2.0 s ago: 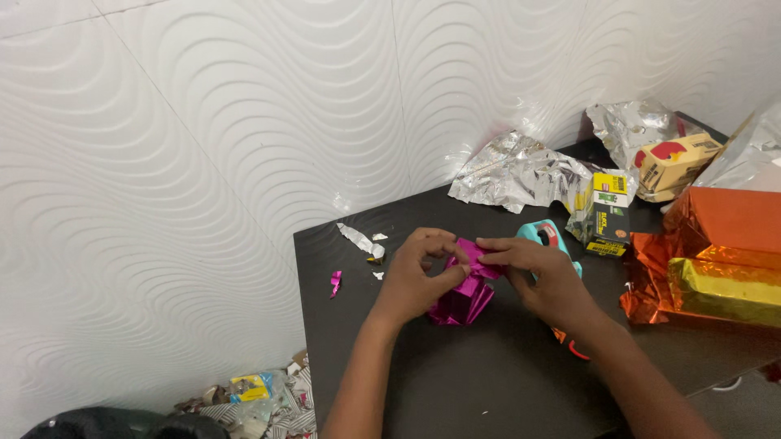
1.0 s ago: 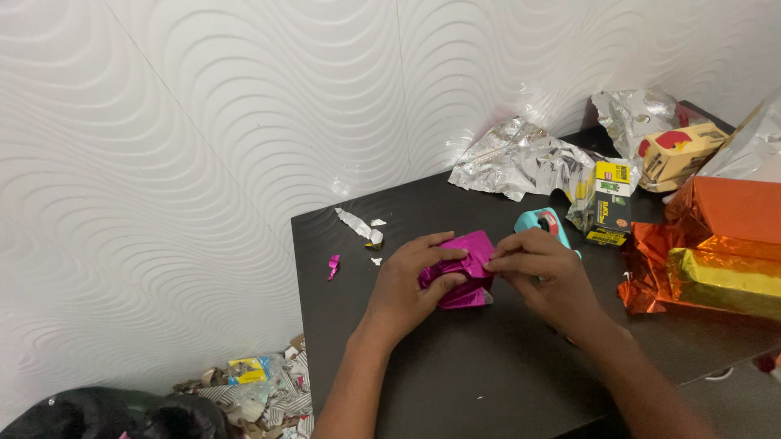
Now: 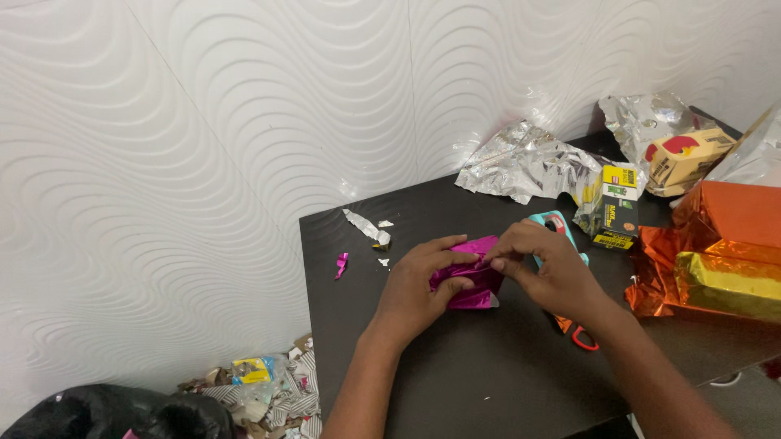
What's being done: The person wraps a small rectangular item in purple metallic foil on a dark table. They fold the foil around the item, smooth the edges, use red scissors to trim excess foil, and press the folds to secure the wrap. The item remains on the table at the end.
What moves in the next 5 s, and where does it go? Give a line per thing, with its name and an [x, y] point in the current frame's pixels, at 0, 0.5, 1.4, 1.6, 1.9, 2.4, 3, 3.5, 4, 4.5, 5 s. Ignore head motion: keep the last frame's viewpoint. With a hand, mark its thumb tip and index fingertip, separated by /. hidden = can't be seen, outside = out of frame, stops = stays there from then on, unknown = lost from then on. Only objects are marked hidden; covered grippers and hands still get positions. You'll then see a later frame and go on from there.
small box wrapped in purple foil: [471, 273] [471, 274] [472, 273] [473, 273] [475, 271] [474, 271] [472, 270] [475, 269] [478, 272] [483, 269] [488, 268]
left hand: [472, 284]/[473, 253] [473, 284]/[472, 254] [473, 284]/[475, 255] [472, 285]/[475, 255] [473, 280]/[476, 252] [473, 277]/[461, 240] [477, 276]/[467, 243] [478, 275]/[471, 230] [481, 281]/[468, 235] [483, 286]/[469, 242] [478, 284]/[506, 257]
right hand: [493, 265]/[495, 261] [489, 255]/[487, 252] [501, 289]/[492, 267] [506, 279]/[499, 258] [523, 258]/[513, 240] [513, 271]/[504, 255] [497, 263]/[498, 253] [522, 261]/[518, 215] [506, 256]/[509, 239] [498, 251]/[506, 211] [508, 234]/[517, 205]

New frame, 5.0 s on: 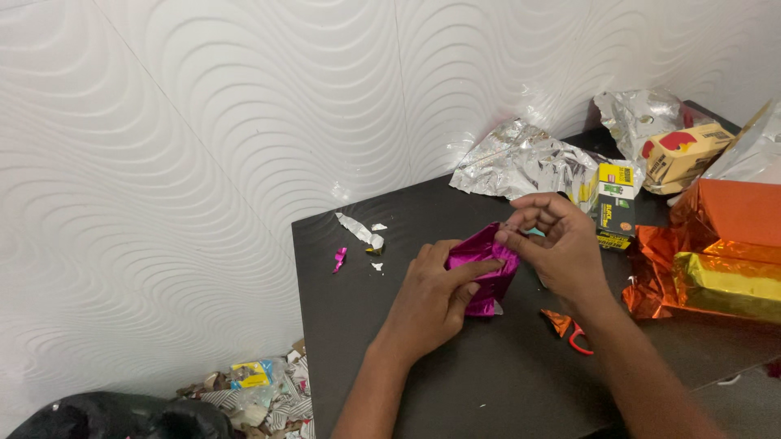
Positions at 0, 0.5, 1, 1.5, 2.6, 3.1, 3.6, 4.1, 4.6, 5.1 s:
left hand: [471, 289]/[499, 261] [475, 289]/[498, 261] [480, 287]/[501, 251] [480, 285]/[473, 250] [474, 283]/[495, 257] [496, 297]/[493, 261] [484, 270]/[485, 254] stops
right hand: [502, 237]/[510, 207] [554, 215]/[539, 206] [504, 262]/[507, 218] [524, 250]/[539, 233] [533, 245]/[533, 219] [520, 274]/[519, 244] [502, 268]/[515, 248] [505, 276]/[496, 222] [501, 236]/[494, 226] [528, 289]/[511, 270]

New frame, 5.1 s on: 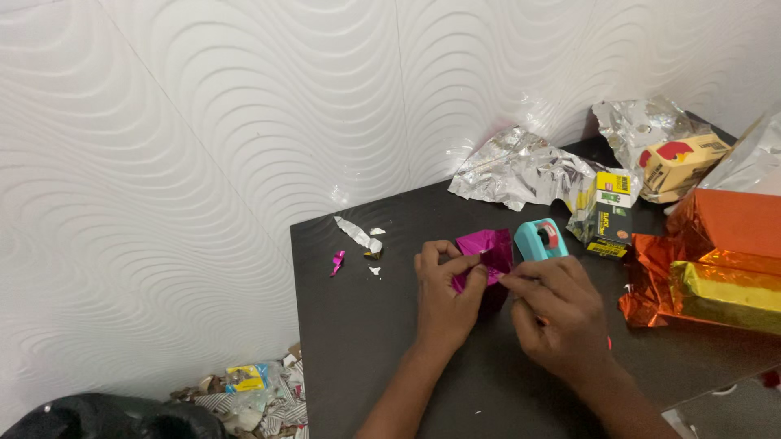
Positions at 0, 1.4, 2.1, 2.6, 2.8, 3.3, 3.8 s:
left hand: [481, 270]/[479, 259] [484, 273]/[469, 231] [473, 273]/[453, 229] [475, 270]/[464, 230] [475, 267]/[465, 227] [475, 271]/[475, 244] [478, 272]/[476, 245]
right hand: [527, 296]/[510, 276] [515, 301]/[496, 262] [505, 291]/[482, 258] [511, 302]/[491, 254] [519, 303]/[503, 257] [511, 301]/[488, 262] [521, 274]/[485, 245]

